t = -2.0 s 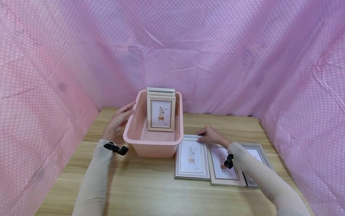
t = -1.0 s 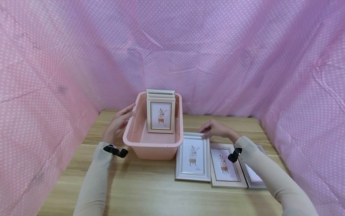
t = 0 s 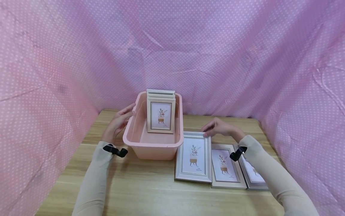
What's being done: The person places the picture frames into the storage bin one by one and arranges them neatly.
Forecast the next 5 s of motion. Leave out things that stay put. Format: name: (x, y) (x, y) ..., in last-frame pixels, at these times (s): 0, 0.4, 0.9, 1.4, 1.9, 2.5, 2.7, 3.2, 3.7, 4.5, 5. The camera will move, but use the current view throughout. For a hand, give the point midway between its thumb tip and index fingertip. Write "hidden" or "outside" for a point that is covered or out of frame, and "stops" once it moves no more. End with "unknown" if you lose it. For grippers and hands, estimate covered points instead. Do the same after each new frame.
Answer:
white picture frame: (194, 157) (196, 154) (200, 147) (202, 139) (203, 130) (206, 121) (207, 118) (207, 114) (207, 110) (207, 103) (201, 99)
right hand: (202, 135) (206, 132) (211, 126) (214, 120) (215, 110) (219, 101) (221, 99) (222, 95) (222, 90) (223, 81) (218, 76)

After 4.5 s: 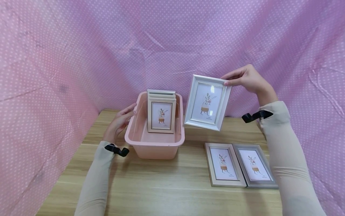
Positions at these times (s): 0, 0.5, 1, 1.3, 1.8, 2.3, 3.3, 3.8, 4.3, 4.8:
white picture frame: (207, 103) (201, 98) (189, 97) (183, 98) (175, 101) (169, 99) (167, 104) (165, 106) (164, 109) (164, 113)
right hand: (223, 81) (218, 76) (207, 76) (200, 78) (192, 81) (186, 81) (181, 86) (177, 88) (174, 91) (172, 96)

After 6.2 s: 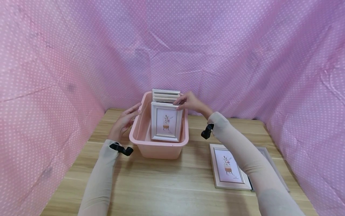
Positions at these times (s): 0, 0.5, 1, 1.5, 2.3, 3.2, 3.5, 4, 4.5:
right hand: (174, 107) (173, 107) (174, 105) (173, 105) (174, 104) (175, 104) (179, 104) (189, 109) (208, 123)

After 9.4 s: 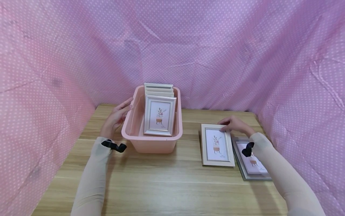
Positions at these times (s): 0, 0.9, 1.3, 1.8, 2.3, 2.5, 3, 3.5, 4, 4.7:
beige picture frame: (217, 145) (216, 142) (215, 141) (215, 140) (214, 138) (214, 137) (212, 132) (210, 125) (211, 119) (209, 112)
right hand: (219, 128) (221, 124) (221, 122) (222, 121) (221, 119) (221, 117) (220, 113) (219, 106) (220, 99) (218, 89)

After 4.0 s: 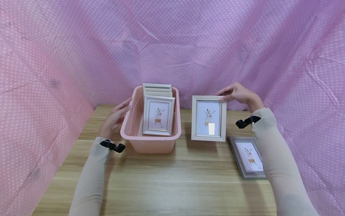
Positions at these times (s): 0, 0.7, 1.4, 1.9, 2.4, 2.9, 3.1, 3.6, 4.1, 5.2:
beige picture frame: (209, 118) (207, 112) (200, 105) (199, 103) (194, 97) (189, 96) (186, 96) (179, 96) (171, 95) (163, 96)
right hand: (218, 98) (216, 89) (209, 80) (208, 76) (204, 72) (200, 72) (198, 72) (192, 72) (185, 73) (179, 76)

